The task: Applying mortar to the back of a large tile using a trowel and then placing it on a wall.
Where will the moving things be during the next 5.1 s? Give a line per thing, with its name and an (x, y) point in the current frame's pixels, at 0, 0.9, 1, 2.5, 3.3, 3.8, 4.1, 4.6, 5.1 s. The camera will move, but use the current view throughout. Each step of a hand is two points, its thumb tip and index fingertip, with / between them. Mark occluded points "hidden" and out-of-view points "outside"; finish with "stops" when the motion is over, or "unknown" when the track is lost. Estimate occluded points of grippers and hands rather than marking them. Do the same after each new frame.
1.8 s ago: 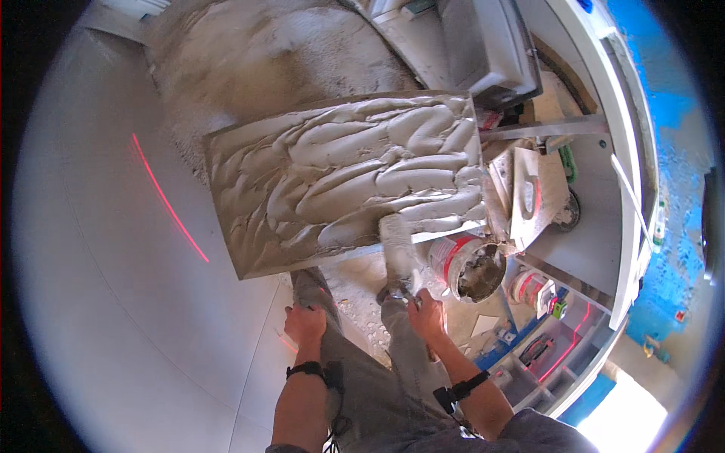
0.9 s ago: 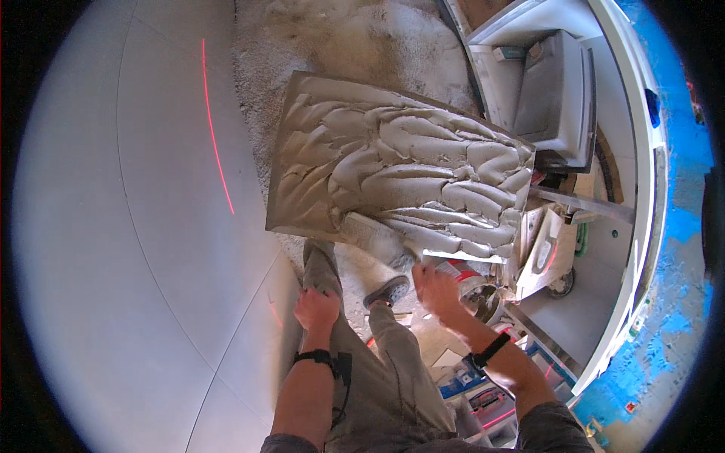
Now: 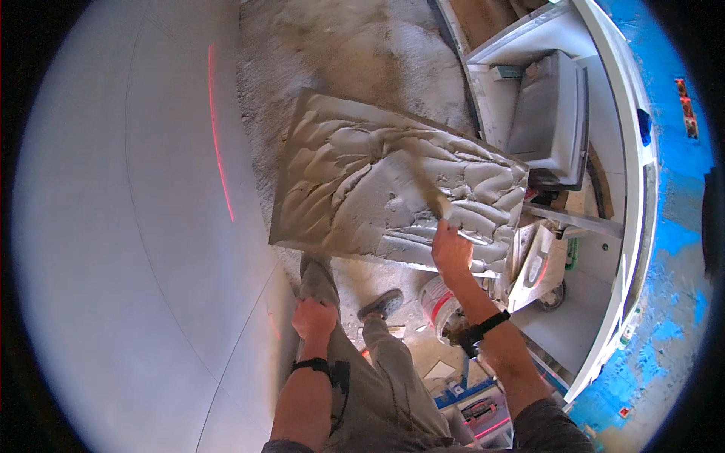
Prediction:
steel trowel with wooden handle: (426, 195) (333, 183) (332, 182) (385, 180) (416, 127) (433, 149) (520, 175) (508, 197) (485, 279)
left hand: (325, 303)/(313, 304) (324, 292)/(308, 294) (323, 293)/(307, 294) (332, 332)/(303, 309) (320, 309)/(289, 284) (314, 310)/(284, 280) (313, 308)/(281, 277) (311, 308)/(282, 275) (312, 307)/(287, 272)
right hand: (435, 239)/(439, 235) (346, 228)/(354, 226) (343, 226)/(351, 223) (402, 225)/(406, 220) (423, 142)/(425, 145) (441, 172)/(443, 172) (527, 185)/(525, 189) (513, 213)/(512, 213) (487, 293)/(480, 294)

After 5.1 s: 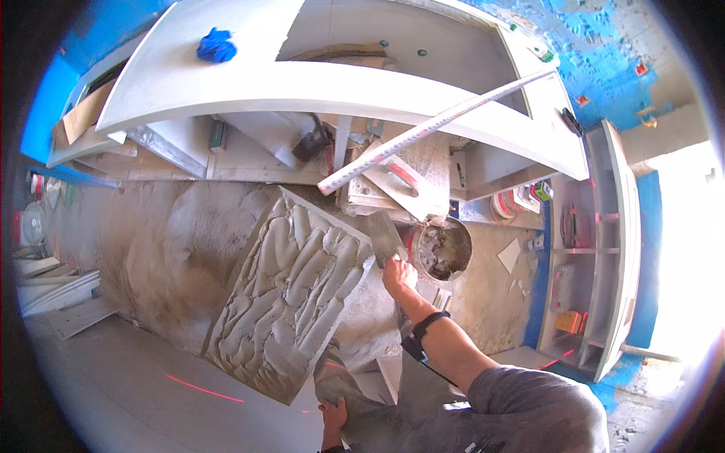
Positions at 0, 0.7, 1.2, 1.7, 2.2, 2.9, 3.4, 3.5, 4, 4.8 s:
steel trowel with wooden handle: (389, 243) (450, 258) (463, 279) (463, 283) (442, 270) (464, 277) (460, 284) (459, 292) (537, 365) (543, 370)
left hand: (342, 398)/(315, 400) (354, 411)/(335, 406) (383, 348)/(375, 350) (416, 322)/(408, 324) (400, 351)/(380, 337) (409, 337)/(390, 318) (410, 336)/(394, 312) (407, 335)/(391, 310) (418, 317)/(407, 295) (426, 312)/(411, 292)
right hand: (391, 263)/(392, 266) (449, 277)/(450, 276) (448, 316)/(444, 315) (478, 369)/(474, 369) (414, 290)/(415, 296) (446, 295)/(441, 305) (441, 305)/(443, 304) (439, 310)/(444, 309) (515, 367)/(509, 372) (531, 374)/(525, 376)

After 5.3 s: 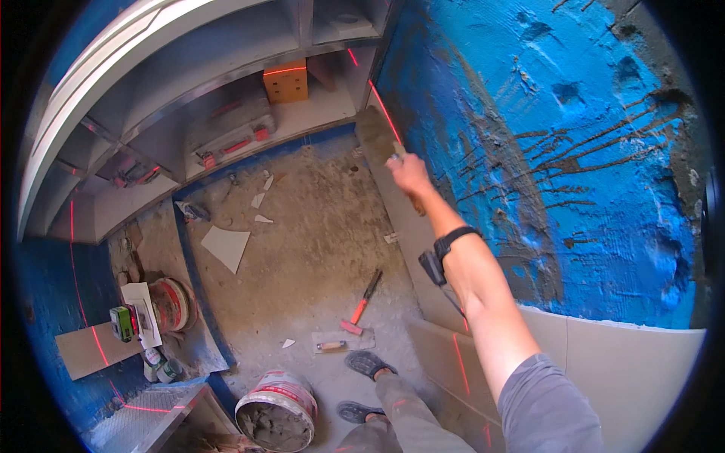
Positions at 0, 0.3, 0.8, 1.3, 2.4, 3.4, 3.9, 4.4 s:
steel trowel with wooden handle: (381, 142) (343, 235) (257, 405) outside outside hidden hidden hidden
left hand: outside outside outside outside outside/(477, 450) outside outside outside
right hand: (392, 160)/(401, 161) (361, 264)/(365, 251) (327, 428)/(316, 409) (326, 447)/(324, 437) (311, 448)/(308, 441) outside outside unknown

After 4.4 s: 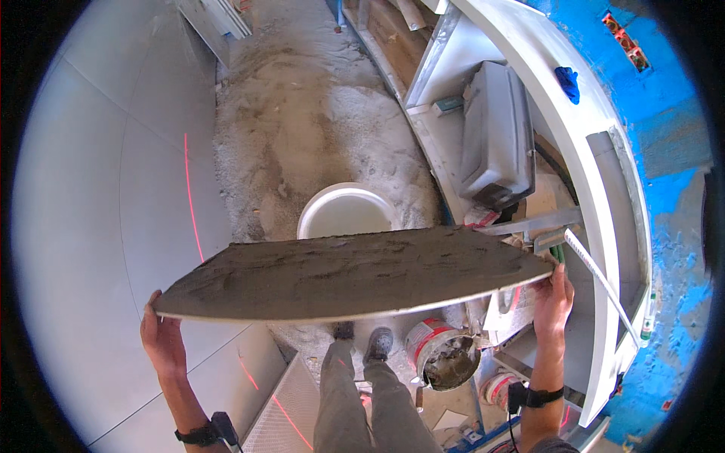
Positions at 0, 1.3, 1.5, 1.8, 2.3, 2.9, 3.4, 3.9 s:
large rectangular mortar-backed tile: (360, 275) (340, 345) (354, 387) (383, 423) outside outside outside outside
left hand: (147, 309)/(162, 291) (228, 319)/(231, 306) (227, 382)/(230, 375) (284, 451)/(283, 446) outside outside outside outside
right hand: (563, 264)/(544, 257) (574, 273)/(571, 265) (544, 262)/(547, 255) (512, 251)/(514, 235) (385, 352)/(379, 319) outside outside outside

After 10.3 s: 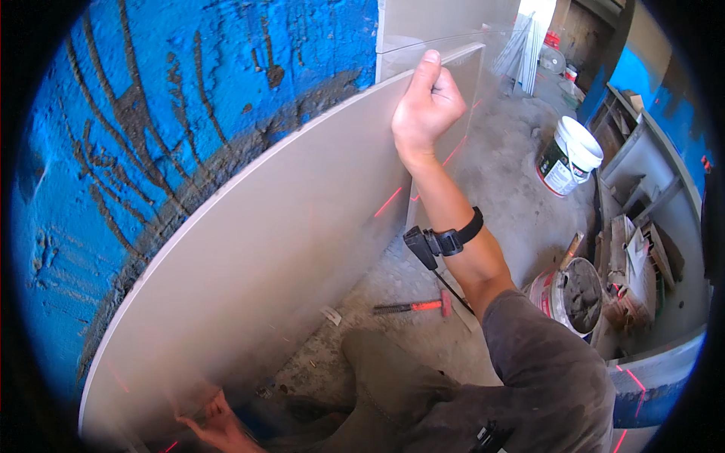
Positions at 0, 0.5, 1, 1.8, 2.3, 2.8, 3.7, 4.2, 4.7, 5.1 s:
large rectangular mortar-backed tile: (258, 255) (267, 255) (265, 255) (219, 301) (177, 333) (190, 309) (179, 311) (174, 324) (175, 324) (175, 314)
left hand: (180, 413)/(197, 392) (181, 416)/(201, 396) (182, 415)/(199, 395) (187, 417)/(203, 393) (186, 415)/(200, 394) (185, 409)/(199, 387) (186, 404)/(208, 382) (181, 406)/(201, 386) (176, 388)/(196, 386) (193, 366)/(184, 397)
right hand: (433, 55)/(417, 91) (434, 52)/(419, 89) (433, 53)/(418, 86) (442, 54)/(428, 70) (447, 45)/(435, 63) (441, 37)/(436, 61) unknown

